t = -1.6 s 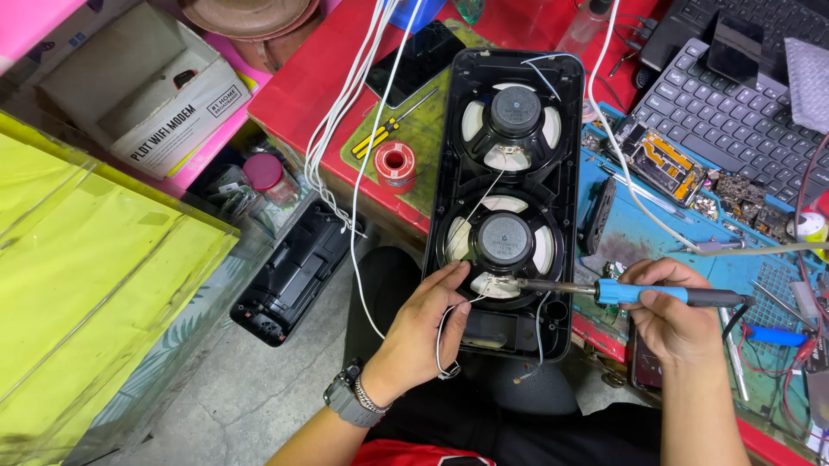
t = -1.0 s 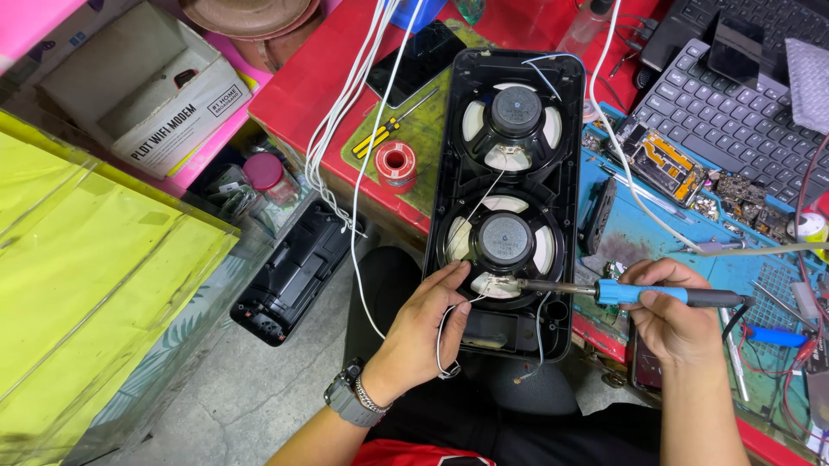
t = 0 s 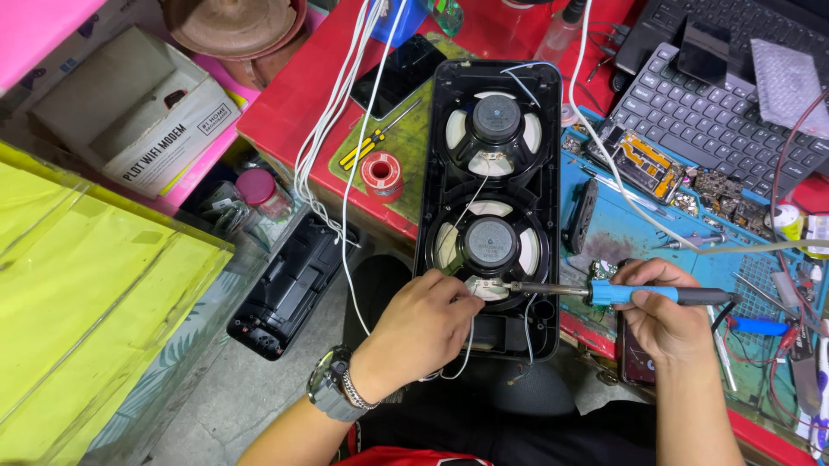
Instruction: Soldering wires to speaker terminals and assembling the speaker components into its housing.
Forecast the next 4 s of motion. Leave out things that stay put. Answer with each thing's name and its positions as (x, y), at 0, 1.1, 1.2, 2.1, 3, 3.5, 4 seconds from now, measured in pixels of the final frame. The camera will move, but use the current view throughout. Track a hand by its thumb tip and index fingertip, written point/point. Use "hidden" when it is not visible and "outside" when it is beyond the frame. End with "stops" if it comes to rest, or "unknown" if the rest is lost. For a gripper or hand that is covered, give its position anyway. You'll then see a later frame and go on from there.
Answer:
thin white speaker wire with connector: (468, 347) (443, 334) stops
left hand: (467, 312)/(480, 306) (469, 295)/(471, 294) (468, 294)/(470, 290) (483, 297)/(493, 294) stops

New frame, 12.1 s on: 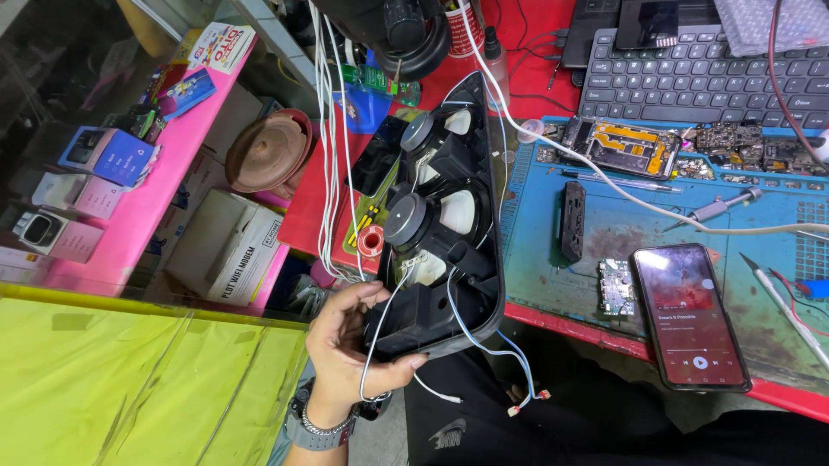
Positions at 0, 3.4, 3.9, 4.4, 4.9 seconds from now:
black speaker housing with two drivers: (443, 227) (466, 245) stops
thin white speaker wire with connector: (374, 339) (417, 366) (400, 363) (460, 372) (461, 370)
left hand: (419, 358)/(376, 287) (389, 393)/(395, 392) (359, 395)/(356, 366) (378, 372)/(378, 354) (450, 421)/(451, 396)

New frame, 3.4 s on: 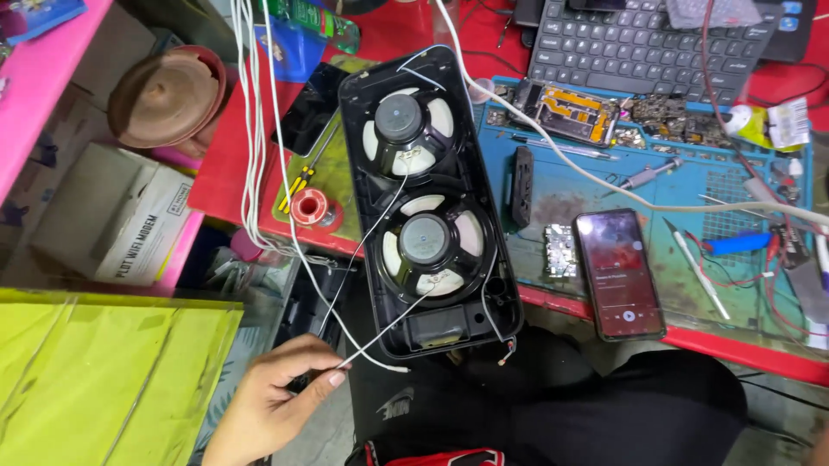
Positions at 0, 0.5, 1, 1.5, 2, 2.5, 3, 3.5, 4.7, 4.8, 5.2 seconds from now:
thin white speaker wire with connector: (369, 344) (346, 341) (408, 343) (409, 341) (414, 341) (399, 338) (405, 347) (337, 324) (424, 365) (420, 362) (424, 354)
left hand: (341, 377)/(347, 374) (302, 379)/(296, 349) (321, 352)/(319, 332) (399, 394)/(399, 368) (396, 377)/(389, 351) (398, 387)/(400, 377) (371, 381)/(377, 368) (330, 384)/(329, 367) (411, 416)/(419, 403) (407, 412)/(412, 400) (422, 397)/(411, 366)

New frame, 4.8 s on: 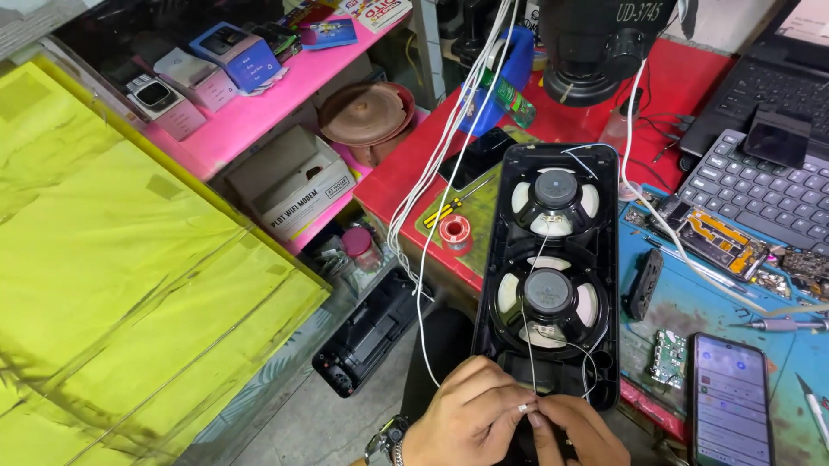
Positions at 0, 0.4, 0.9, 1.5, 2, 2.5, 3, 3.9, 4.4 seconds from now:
thin white speaker wire with connector: (534, 378) (537, 374) (528, 375) (531, 378) (544, 385) (549, 376) (549, 376) (558, 383) (559, 385)
left hand: (531, 402)/(534, 396) (528, 406)/(528, 376) (521, 397)/(527, 389) (530, 406)/(528, 399) (535, 424)/(541, 414) (536, 411)/(536, 403) stops
right hand: (535, 407)/(526, 404) (546, 411)/(545, 404) (532, 416)/(531, 406) (536, 415)/(533, 401) (543, 424)/(537, 419) (548, 419)/(539, 405) (542, 420)/(538, 400) (547, 419)/(544, 417) (547, 420)/(540, 413)

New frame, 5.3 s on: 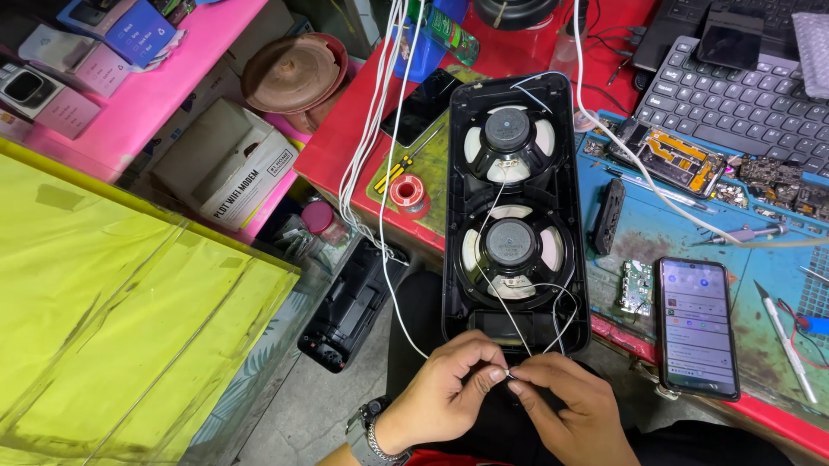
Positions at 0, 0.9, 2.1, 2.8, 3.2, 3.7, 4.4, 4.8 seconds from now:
left hand: (502, 370)/(503, 376) (515, 388)/(516, 368) (517, 382)/(518, 371) (515, 382)/(517, 383) (518, 388)/(519, 377) (517, 384)/(517, 388) (518, 390)/(520, 385) (511, 390)/(513, 386)
right hand: (515, 386)/(509, 374) (525, 382)/(521, 383) (523, 384)/(520, 384) (516, 391)/(513, 376) (521, 387)/(518, 385) (518, 391)/(513, 389) (522, 392)/(517, 391) (513, 394)/(508, 390)

